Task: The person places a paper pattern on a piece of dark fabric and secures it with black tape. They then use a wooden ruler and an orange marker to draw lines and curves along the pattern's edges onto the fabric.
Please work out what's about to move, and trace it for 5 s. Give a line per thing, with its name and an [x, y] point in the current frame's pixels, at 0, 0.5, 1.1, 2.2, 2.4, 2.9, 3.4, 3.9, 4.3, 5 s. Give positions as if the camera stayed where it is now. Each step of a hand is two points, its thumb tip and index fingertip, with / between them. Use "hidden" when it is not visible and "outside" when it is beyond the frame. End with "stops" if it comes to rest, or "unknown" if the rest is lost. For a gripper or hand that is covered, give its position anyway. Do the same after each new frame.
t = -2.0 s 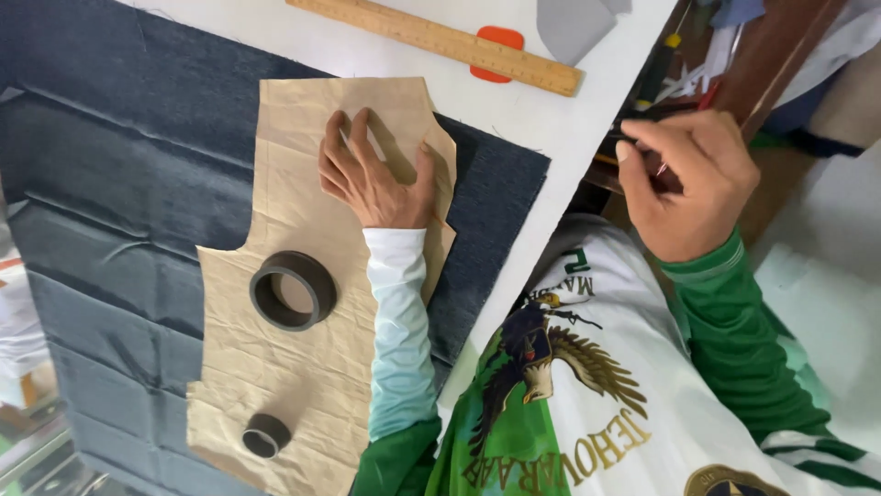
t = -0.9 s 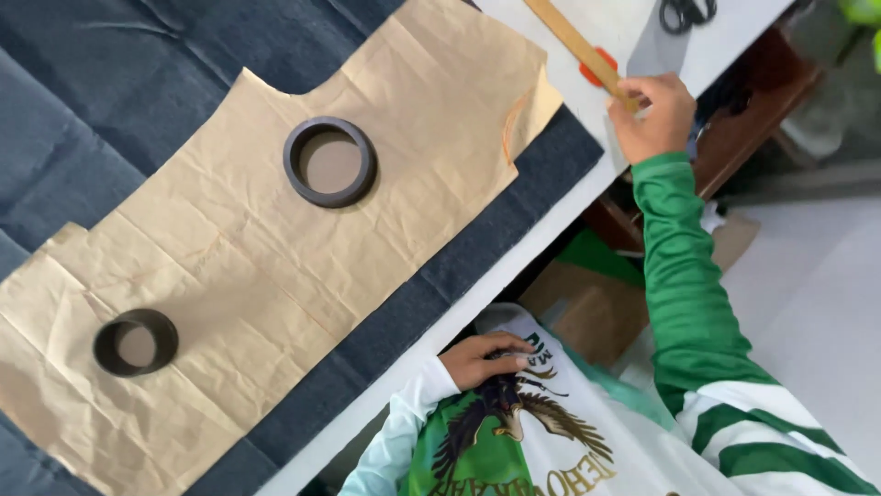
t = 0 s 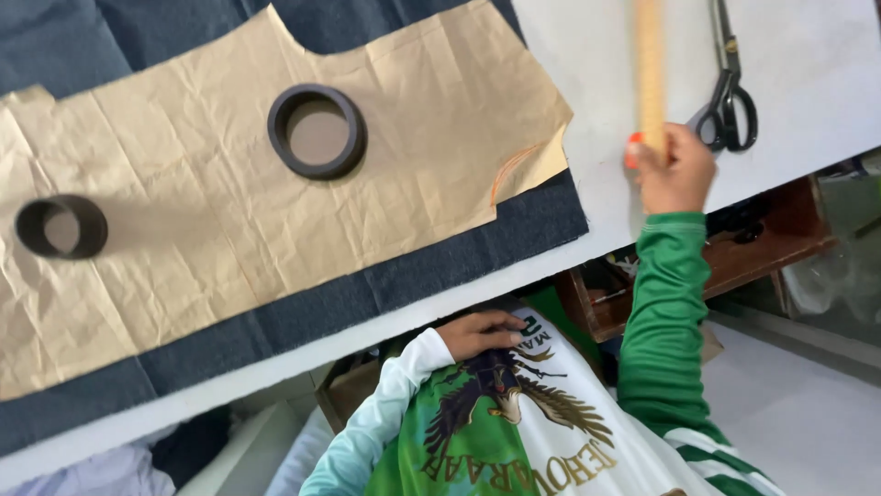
wooden ruler: [650, 66] [528, 201] [473, 163] [477, 193] [489, 190] [582, 208] [583, 203] [498, 187] [497, 185] [484, 186]
orange tailor's chalk: [635, 152] [514, 299] [535, 311] [528, 253] [537, 252] [611, 283] [609, 283] [535, 264] [549, 257] [566, 199]
left hand: [521, 341]/[526, 328] [473, 245]/[469, 207] [479, 164]/[463, 145] [472, 186]/[475, 161] [470, 195]/[476, 177] [488, 199]/[497, 183] [474, 153]/[471, 107] [475, 165]/[480, 144] [501, 225]/[504, 174] [486, 217]/[489, 174]
right hand: [633, 149]/[656, 129] [521, 272]/[511, 271] [529, 303]/[533, 280] [531, 249]/[526, 240] [537, 247]/[533, 241] [613, 279]/[613, 279] [614, 277]/[613, 282] [534, 263]/[537, 257] [548, 253]/[554, 242] [568, 198]/[576, 197]

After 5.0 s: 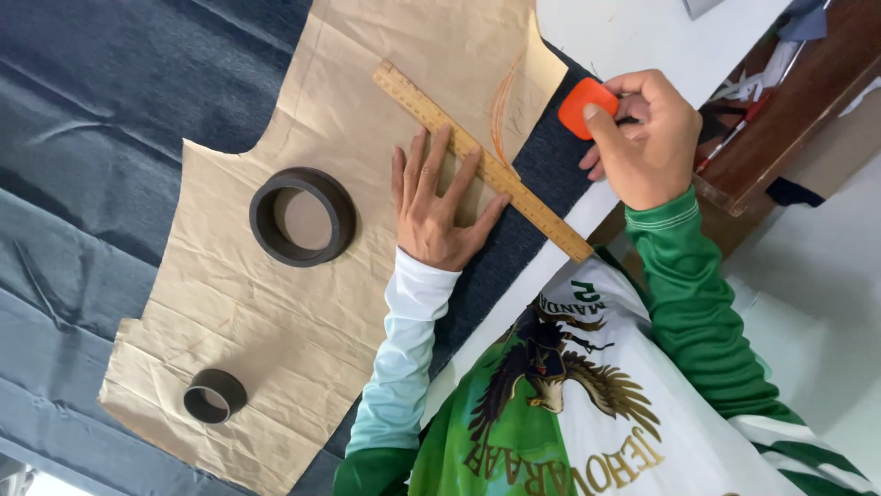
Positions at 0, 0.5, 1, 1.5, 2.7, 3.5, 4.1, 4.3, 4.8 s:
orange tailor's chalk: [588, 109] [533, 149] [529, 147] [533, 153] [525, 152] [529, 157] [533, 164] [534, 170] [588, 164]
right hand: [590, 108]/[600, 98] [529, 145]/[530, 134] [529, 140]/[526, 130] [534, 145]/[521, 135] [524, 139]/[516, 124] [530, 152]/[528, 140] [534, 163]/[534, 151] [537, 169]/[528, 159] [589, 160]/[590, 141]

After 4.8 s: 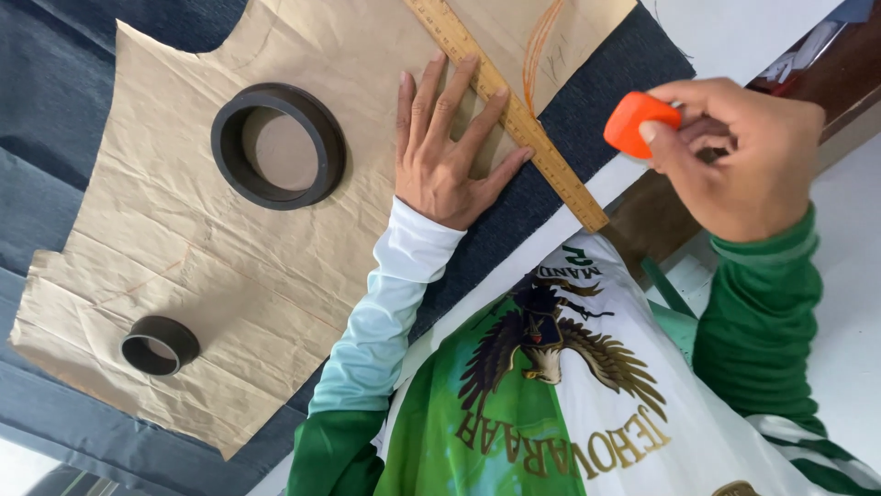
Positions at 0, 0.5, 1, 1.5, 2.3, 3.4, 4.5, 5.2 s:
wooden ruler: [498, 99] [498, 98] [495, 86] [502, 83] [515, 83] [512, 82] [506, 82] [512, 73]
orange tailor's chalk: [641, 125] [599, 81] [571, 107] [571, 102] [570, 97] [571, 89] [564, 99] [570, 87]
left hand: [532, 145]/[504, 93] [530, 147]/[505, 90] [547, 144]/[494, 77] [544, 138]/[498, 66] [541, 130]/[510, 52] [517, 152]/[517, 49] [501, 160]/[517, 52] [500, 154]/[526, 42]
right hand: [644, 121]/[649, 97] [603, 81]/[612, 63] [574, 112]/[579, 86] [569, 99]/[576, 76] [561, 92]/[570, 72] [559, 88]/[568, 58] [561, 97]/[568, 75] [565, 75]/[577, 55]

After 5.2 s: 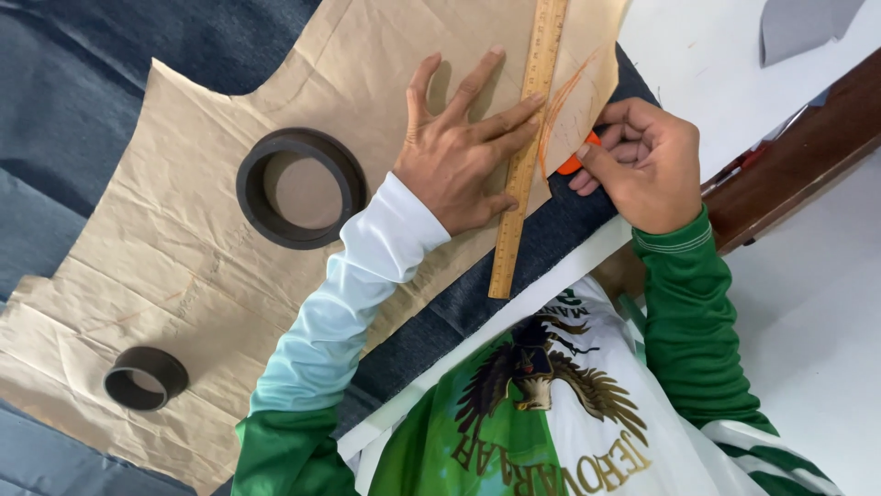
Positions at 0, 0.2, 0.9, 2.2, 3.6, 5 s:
orange tailor's chalk: [578, 154] [581, 149] [587, 140] [598, 125] [605, 111] [629, 69]
left hand: [510, 206]/[542, 113] [509, 206]/[543, 115] [500, 202]/[543, 113] [487, 193]/[555, 100] [477, 180]/[550, 106] [475, 175]/[546, 110]
right hand: [575, 144]/[586, 127] [576, 139]/[587, 122] [576, 124]/[590, 113] [588, 118]/[596, 105] [594, 91]/[606, 99] [629, 59]/[636, 70]

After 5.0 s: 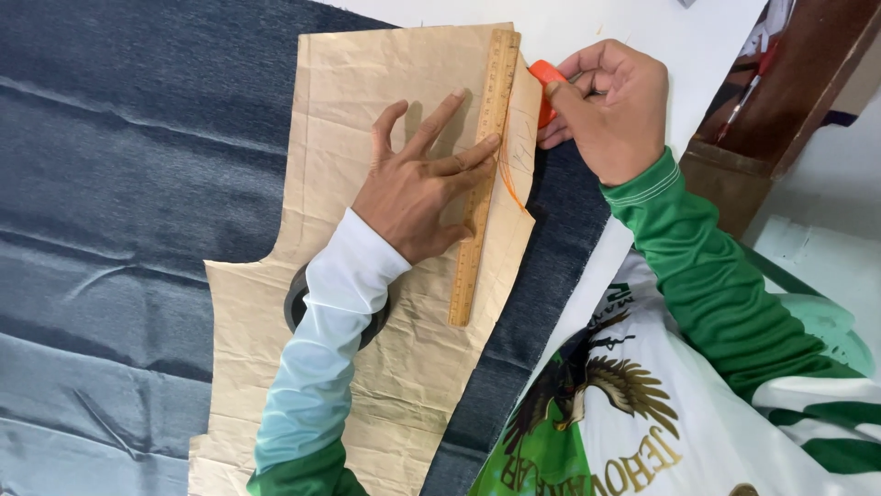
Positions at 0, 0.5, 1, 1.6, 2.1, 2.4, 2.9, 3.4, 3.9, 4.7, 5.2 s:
wooden ruler: [483, 176] [481, 178] [482, 185] [471, 176] [462, 346] [444, 280] [431, 156] [415, 129] [407, 125] [401, 124] [400, 121]
orange tailor's chalk: [546, 85] [548, 67] [621, 147] [706, 242] [633, 381] [656, 321] [695, 81] [660, 68] [626, 41] [542, 0] outside
left hand: [462, 232]/[492, 155] [463, 237]/[494, 157] [452, 239]/[499, 159] [483, 246]/[459, 265] [506, 365]/[511, 354] [497, 388]/[499, 368] [477, 166]/[403, 171] [471, 135]/[383, 137] [460, 137]/[376, 133] stops
right hand: [542, 78]/[554, 83] [547, 66]/[560, 71] outside [690, 201]/[672, 229] [583, 381]/[595, 384] [593, 304]/[594, 306] [625, 70]/[640, 85] [597, 49]/[595, 66] [580, 48]/[573, 47] outside outside

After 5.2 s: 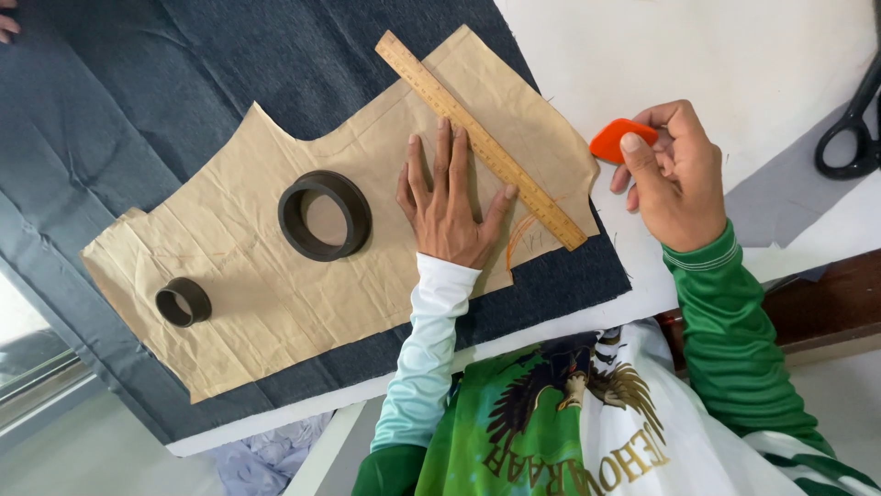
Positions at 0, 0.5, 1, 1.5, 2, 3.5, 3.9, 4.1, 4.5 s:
orange tailor's chalk: [622, 142] [604, 130] [585, 125] [514, 90] [473, 54] [491, 90] [520, 117] [543, 134] [582, 167]
right hand: [625, 135]/[635, 133] [606, 124]/[617, 120] [588, 131]/[590, 113] [518, 98]/[518, 86] [476, 57]/[484, 56] [473, 104]/[488, 81] [500, 137]/[518, 111] [525, 152]/[535, 125] [561, 189]/[567, 157]

